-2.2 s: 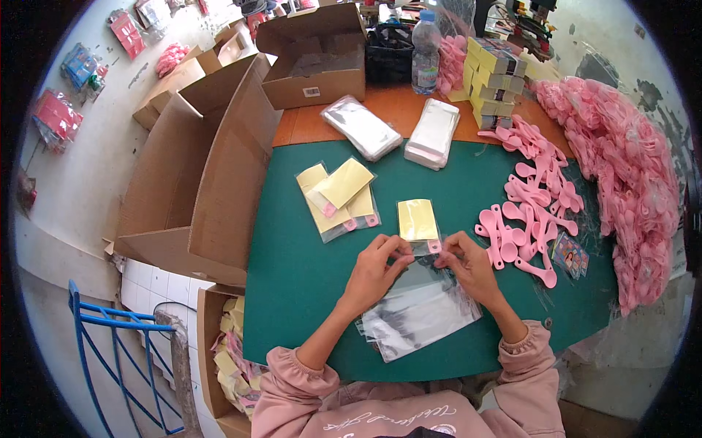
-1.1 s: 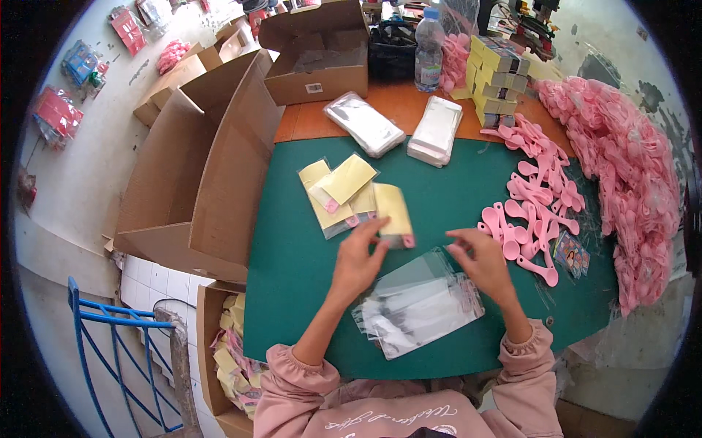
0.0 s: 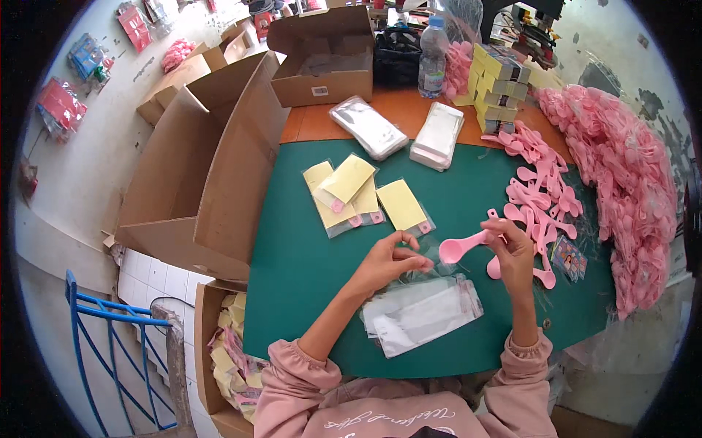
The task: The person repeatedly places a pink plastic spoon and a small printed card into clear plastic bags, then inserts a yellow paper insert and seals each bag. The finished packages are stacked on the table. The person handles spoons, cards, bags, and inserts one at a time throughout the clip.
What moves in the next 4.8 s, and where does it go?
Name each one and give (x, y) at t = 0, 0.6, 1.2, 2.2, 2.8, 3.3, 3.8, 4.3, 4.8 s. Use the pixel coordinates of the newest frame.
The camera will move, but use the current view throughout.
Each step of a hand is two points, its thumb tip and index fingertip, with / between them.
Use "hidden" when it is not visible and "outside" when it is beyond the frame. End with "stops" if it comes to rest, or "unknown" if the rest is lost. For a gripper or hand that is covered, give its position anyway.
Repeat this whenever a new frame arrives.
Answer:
pink plastic spoon: (465, 244) (449, 254) (444, 263) (391, 282) (395, 286) (409, 294) (415, 290) (421, 275) hidden
clear plastic bag: (408, 268) (414, 267) (416, 267) (409, 263) (413, 270) (418, 286) (422, 279) (427, 267) (421, 231)
printed card with yellow back: (569, 257) (569, 257) (569, 257) (569, 258) (464, 260) (437, 279) (422, 271) (420, 260) (424, 218)
left hand: (423, 259)/(418, 249) (426, 262)/(427, 248) (429, 263)/(433, 262) (412, 237)/(427, 246) (419, 251)/(428, 259) (429, 272)/(437, 242) (416, 282)/(419, 261) (398, 278)/(410, 245) (405, 248)/(395, 232)
right hand: (484, 239)/(482, 227) (465, 244)/(477, 225) (462, 248)/(470, 229) (578, 264)/(586, 265) (484, 255)/(487, 252) (450, 284)/(448, 269) (444, 270)/(444, 259) (448, 266)/(452, 263) (429, 279)/(422, 249)

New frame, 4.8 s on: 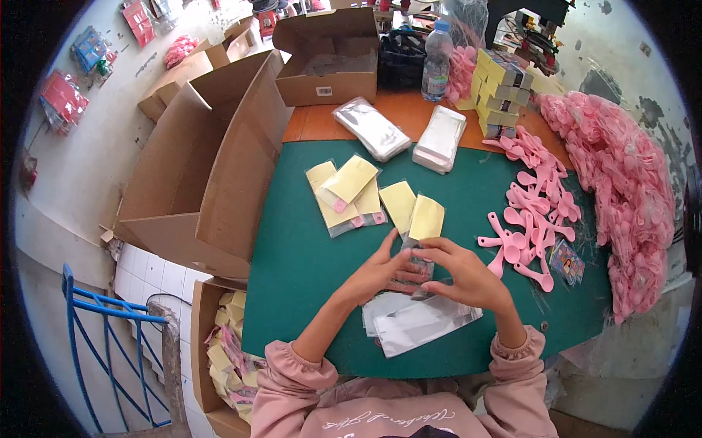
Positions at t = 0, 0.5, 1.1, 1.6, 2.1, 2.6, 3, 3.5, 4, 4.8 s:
bagged pink spoon with yellow card: (399, 206) (399, 206) (399, 206) (399, 206) (399, 206) (399, 206) (399, 206) (400, 207) (358, 209) (347, 210)
bagged pink spoon with yellow card: (349, 182) (349, 182) (349, 182) (349, 182) (349, 182) (349, 182) (349, 182) (335, 180) (299, 182) (293, 187)
bagged pink spoon with yellow card: (329, 204) (329, 204) (329, 204) (329, 204) (329, 204) (329, 204) (329, 204) (316, 202) (286, 196) (283, 205)
bagged pink spoon with yellow card: (369, 199) (369, 199) (369, 199) (369, 199) (369, 199) (369, 199) (369, 199) (355, 198) (326, 192) (315, 200)
pink plastic spoon: hidden hidden (436, 245) (443, 249) (450, 253) (449, 258) (446, 258) (393, 226) (339, 195) (338, 193)
clear plastic bag: (423, 232) (424, 234) (431, 232) (439, 231) (441, 232) (439, 233) (436, 233) (389, 176) (358, 177) (350, 178)
printed card with yellow back: (427, 219) (429, 224) (435, 219) (440, 220) (441, 226) (440, 228) (436, 228) (391, 172) (360, 174) (354, 174)
pink plastic spoon: hidden hidden hidden hidden hidden hidden (497, 242) hidden hidden (471, 249)
clear plastic bag: hidden hidden hidden hidden hidden hidden hidden (407, 299) (407, 299) (412, 272)
left hand: (407, 249)/(396, 233) (389, 252)/(392, 235) (410, 250)/(410, 223) (421, 250)/(437, 251) (427, 266)/(423, 256) (423, 256)/(416, 249) (417, 252)/(421, 237) (399, 231)/(386, 206) (362, 239)/(350, 212) (428, 267)/(422, 253)
right hand: (430, 280)/(424, 250) (397, 284)/(402, 274) (459, 279)/(463, 273) (450, 266)/(453, 244) (451, 264)/(455, 255) (451, 257)/(460, 255) (451, 259)/(451, 242) (482, 245)/(475, 232) (492, 243)/(483, 226) (498, 233)/(495, 229)

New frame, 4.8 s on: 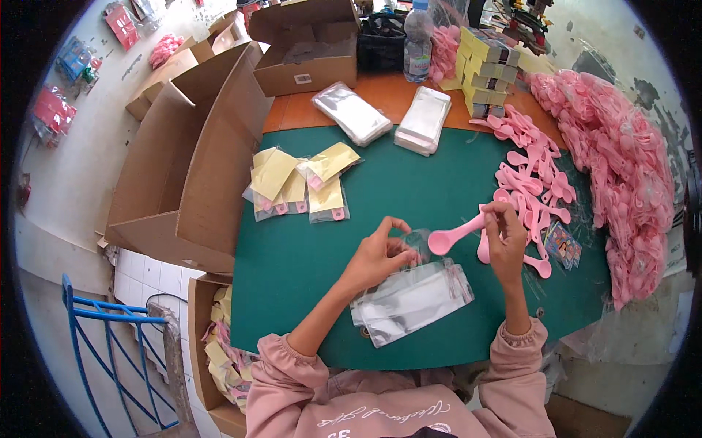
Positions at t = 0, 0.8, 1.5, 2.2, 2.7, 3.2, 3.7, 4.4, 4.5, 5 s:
pink plastic spoon: (456, 233) (429, 250) (381, 261) (390, 270) (386, 279) (388, 275) (406, 264) (416, 225) stops
clear plastic bag: (397, 260) (412, 253) (403, 234) (411, 253) (403, 265) (405, 263) (418, 251) (400, 212) stops
printed card with yellow back: (564, 245) (564, 245) (562, 243) (447, 249) (453, 246) (434, 247) (416, 244) (392, 198) stops
left hand: (413, 254)/(407, 239) (415, 248)/(425, 245) (400, 218)/(413, 229) (419, 234)/(425, 238) (423, 243)/(426, 249) (422, 248)/(425, 245) (407, 248)/(407, 218) (386, 225)/(386, 210) (386, 231)/(383, 215) (393, 248)/(383, 216)
right hand: (485, 216)/(482, 212) (459, 226)/(458, 220) (576, 243)/(585, 241) (460, 238)/(456, 226) (461, 238)/(457, 226) (447, 248)/(444, 231) (443, 240)/(446, 235) (425, 243)/(419, 220) (420, 258)/(414, 238) (403, 273)/(403, 265)

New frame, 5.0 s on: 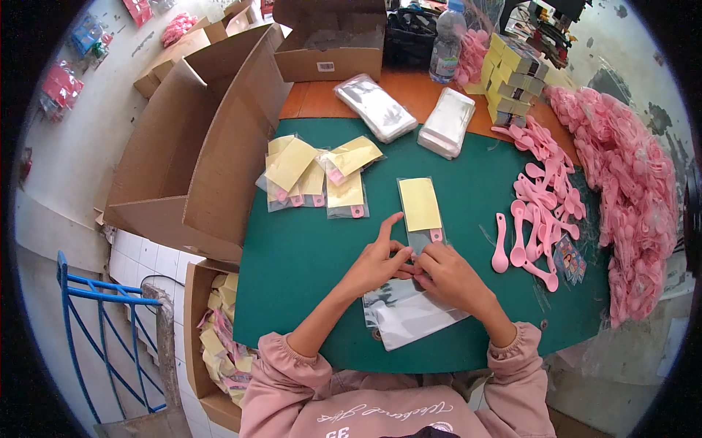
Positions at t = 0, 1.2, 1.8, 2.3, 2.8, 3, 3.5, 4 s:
pink plastic spoon: (435, 232) (426, 233) (426, 230) (429, 230) (427, 234) (426, 234) (419, 232) (365, 213)
clear plastic bag: (422, 216) (414, 216) (417, 212) (419, 209) (419, 208) (418, 207) (411, 205) (365, 187)
printed card with yellow back: (420, 204) (413, 204) (415, 200) (419, 198) (419, 201) (418, 201) (412, 199) (366, 181)
left hand: (410, 250)/(401, 216) (401, 251)/(385, 203) (403, 240)/(408, 237) (402, 246)/(404, 232) (401, 236)/(397, 230) (397, 234)/(393, 228) (386, 231)/(390, 206) (436, 278)/(440, 267)
right hand: (418, 276)/(419, 268) (414, 280)/(417, 273) (448, 252)/(447, 224) (435, 244)/(436, 239) (433, 235)/(438, 236) (432, 233)/(440, 234) (444, 229)/(445, 213) (503, 217)/(509, 200)

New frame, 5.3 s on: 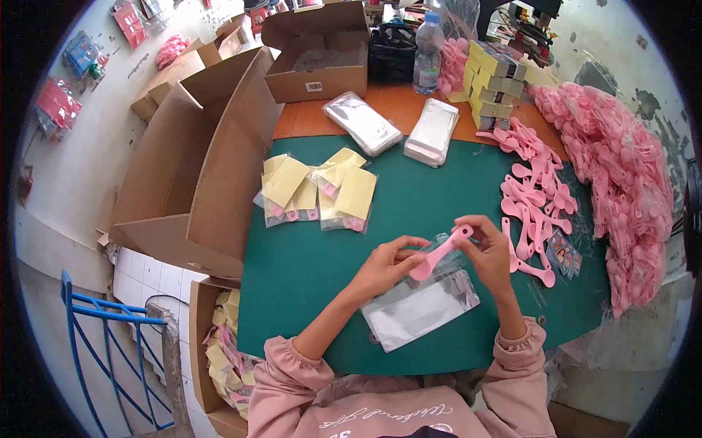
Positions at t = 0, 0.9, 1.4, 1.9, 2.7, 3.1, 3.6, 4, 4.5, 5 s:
pink plastic spoon: (441, 253) (394, 270) (384, 269) (397, 285) (422, 256) (429, 226) (421, 231) (415, 235) (420, 234) (424, 244)
clear plastic bag: (417, 268) (416, 240) (406, 246) (412, 268) (433, 246) (417, 216) (412, 213) (405, 218) (409, 220) (415, 223)
printed card with yellow back: (565, 254) (566, 254) (567, 254) (462, 255) (430, 239) (415, 199) (411, 197) (408, 206) (408, 207) (416, 213)
left hand: (422, 254)/(427, 246) (405, 226)/(428, 229) (404, 224)/(422, 230) (421, 247)/(430, 250) (388, 253)/(396, 231) (396, 234)/(396, 222) (397, 251)/(392, 222) (395, 244)/(387, 213) (403, 248)/(416, 245) (404, 256)/(412, 237)
right hand: (456, 240)/(460, 220) (539, 230)/(529, 222) (581, 251)/(588, 250) (482, 243)/(483, 235) (451, 243)/(459, 243) (433, 245)/(434, 215) (407, 261)/(408, 250) (420, 272)/(425, 263) (484, 236)/(489, 201) (436, 259)/(437, 247)

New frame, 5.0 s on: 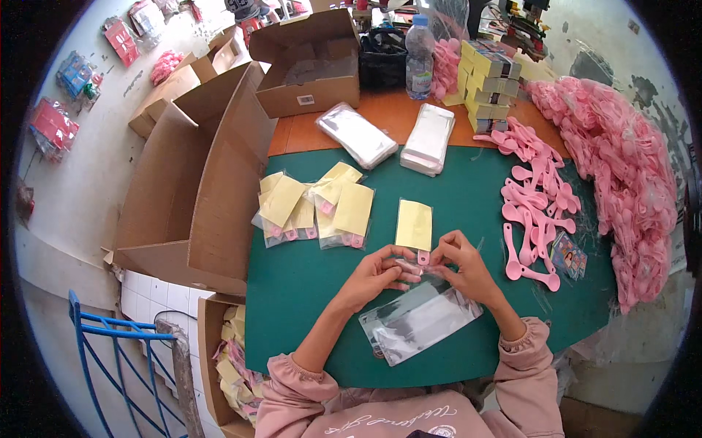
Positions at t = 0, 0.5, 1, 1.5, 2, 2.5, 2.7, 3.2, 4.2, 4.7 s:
pink plastic spoon: (423, 256) (427, 256) (424, 256) (405, 247) (372, 235) (372, 235) (372, 235) (372, 235) (372, 235) hidden
clear plastic bag: (414, 235) (412, 234) (408, 234) (389, 224) (368, 209) stops
printed card with yellow back: (415, 224) (410, 228) (406, 228) (387, 218) (369, 202) stops
pink plastic spoon: (511, 253) (511, 253) (511, 253) (511, 253) (511, 248) (462, 265) (463, 265) (460, 251) (413, 289) (395, 296)
clear plastic bag: hidden hidden hidden (405, 309) (403, 306) (407, 304) (409, 292) (399, 289) (422, 274) (410, 258)
left hand: (403, 269)/(411, 249) (405, 264)/(401, 259) (402, 259)/(392, 260) (384, 253)/(376, 225) (428, 295)/(433, 269) (419, 282)/(425, 265) (416, 274)/(416, 264) (413, 261)/(414, 256) (410, 263)/(429, 265) (401, 240)/(421, 249)
right hand: (436, 270)/(436, 259) (433, 255)/(436, 255) (429, 252)/(429, 242) (447, 249)/(444, 231) (503, 223)/(506, 214) (472, 236)/(475, 234) (473, 236)/(476, 235) (482, 231)/(485, 227) (541, 235)/(537, 216) (587, 250)/(595, 245)

